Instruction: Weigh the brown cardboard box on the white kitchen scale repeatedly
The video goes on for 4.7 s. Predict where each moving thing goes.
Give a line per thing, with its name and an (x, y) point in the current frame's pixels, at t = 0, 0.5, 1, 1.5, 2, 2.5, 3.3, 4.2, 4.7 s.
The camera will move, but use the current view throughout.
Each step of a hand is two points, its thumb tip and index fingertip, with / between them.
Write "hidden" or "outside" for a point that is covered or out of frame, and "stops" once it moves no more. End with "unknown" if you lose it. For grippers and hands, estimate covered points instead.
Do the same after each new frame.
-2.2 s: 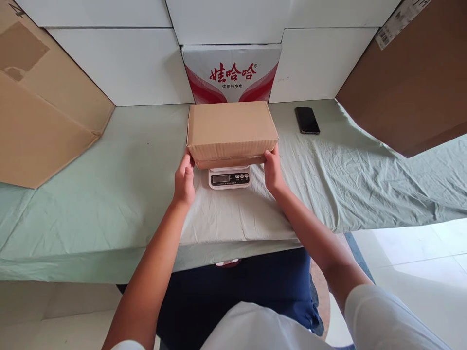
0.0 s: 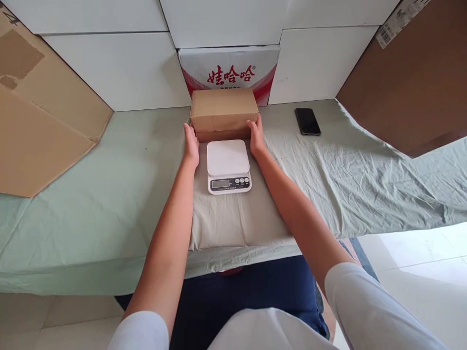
brown cardboard box: (224, 115) (225, 115) (225, 115) (224, 114) (220, 107) (223, 130) (226, 138) stops
left hand: (182, 122)/(200, 115) (170, 123)/(184, 114) (174, 122)/(188, 115) (185, 121)/(200, 116) (176, 121)/(191, 114) (158, 169)/(189, 145) (161, 178)/(193, 151) (161, 177)/(194, 150) (123, 176)/(161, 146)
right hand: (250, 117)/(249, 107) (272, 112)/(273, 106) (257, 119)/(253, 111) (248, 122)/(247, 111) (246, 117)/(249, 100) (251, 165)/(268, 125) (253, 163)/(265, 129) (252, 163)/(265, 131) (300, 135)/(301, 123)

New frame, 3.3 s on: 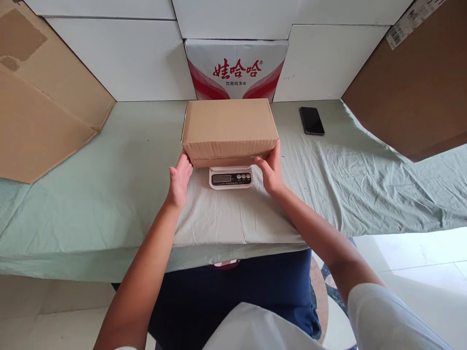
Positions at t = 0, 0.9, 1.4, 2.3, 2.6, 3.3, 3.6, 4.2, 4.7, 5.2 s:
brown cardboard box: (230, 132) (230, 133) (229, 133) (229, 133) (229, 133) (229, 133) (229, 133) (229, 133) (229, 133) (231, 106)
left hand: (164, 169)/(196, 144) (164, 168)/(197, 144) (124, 166)/(164, 138) (144, 163)/(172, 140) (147, 164)/(174, 141) (149, 163)/(175, 141) (151, 163)/(176, 139) (149, 165)/(175, 140) (175, 167)/(186, 140) (206, 147)/(199, 118)
right hand: (256, 159)/(270, 125) (255, 159)/(269, 127) (304, 133)/(305, 121) (286, 139)/(287, 128) (285, 139)/(286, 129) (284, 140)/(281, 129) (282, 140)/(281, 130) (284, 138)/(279, 129) (279, 145)/(272, 126) (277, 117)/(275, 96)

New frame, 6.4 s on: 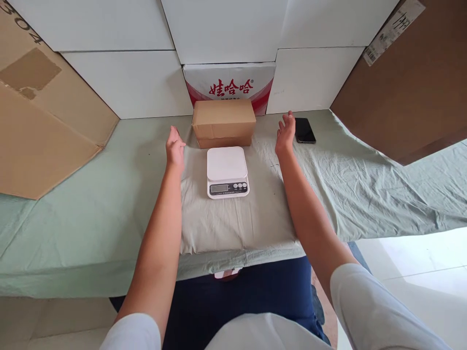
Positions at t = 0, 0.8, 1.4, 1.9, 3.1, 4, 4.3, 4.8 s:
brown cardboard box: (224, 123) (224, 123) (222, 123) (222, 129) (228, 146) stops
left hand: (183, 142)/(172, 124) (189, 132)/(192, 126) (184, 130)/(192, 126) (167, 158)/(186, 137) (177, 182)/(191, 156) (155, 179)/(169, 154) (155, 180)/(170, 154) (156, 179)/(173, 154)

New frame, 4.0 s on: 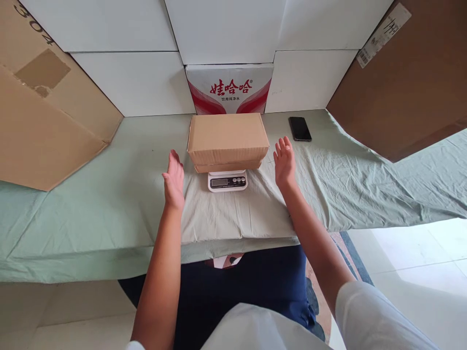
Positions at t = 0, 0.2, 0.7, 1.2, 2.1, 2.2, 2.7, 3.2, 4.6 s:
brown cardboard box: (228, 142) (228, 142) (228, 142) (228, 142) (229, 142) (228, 143) (227, 141) (220, 117) (224, 122)
left hand: (161, 172)/(174, 149) (162, 173)/(174, 149) (162, 172)/(177, 149) (168, 172)/(181, 151) (176, 172)/(193, 152) (177, 172)/(194, 152) (177, 157)/(197, 144) (184, 122)/(195, 121) (164, 128)/(185, 122)
right hand: (287, 146)/(284, 135) (282, 147)/(276, 138) (280, 148)/(272, 141) (275, 149)/(267, 143) (265, 153)/(262, 140) (263, 155)/(263, 140) (255, 155)/(255, 140) (244, 115)/(247, 107) (259, 124)/(257, 121)

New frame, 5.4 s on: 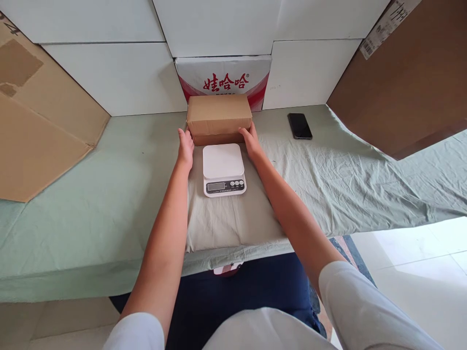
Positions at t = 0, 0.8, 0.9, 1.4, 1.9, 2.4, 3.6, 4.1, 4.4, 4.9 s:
brown cardboard box: (219, 120) (214, 130) (218, 137) (220, 141) stops
left hand: (176, 125)/(194, 121) (156, 159)/(181, 136) (160, 169)/(183, 145) (164, 174)/(188, 151) (167, 175)/(188, 154) (170, 176)/(188, 155) unknown
right hand: (239, 126)/(241, 118) (243, 156)/(247, 126) (247, 163)/(252, 132) (251, 165)/(254, 134) (250, 167)/(253, 136) (251, 167)/(253, 138) (261, 156)/(266, 138) (263, 155)/(264, 139) stops

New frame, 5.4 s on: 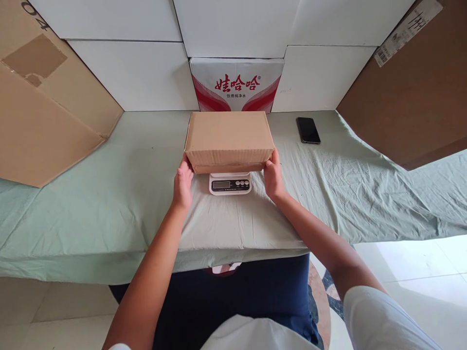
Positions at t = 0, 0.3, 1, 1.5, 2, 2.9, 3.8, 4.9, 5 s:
brown cardboard box: (229, 142) (229, 143) (228, 105) (229, 120) (228, 119) (229, 119) (227, 112) (231, 142) (231, 143)
right hand: (264, 161)/(265, 140) (263, 160)/(261, 141) (254, 118)/(259, 101) (250, 125)/(251, 116) (256, 125)/(262, 115) unknown

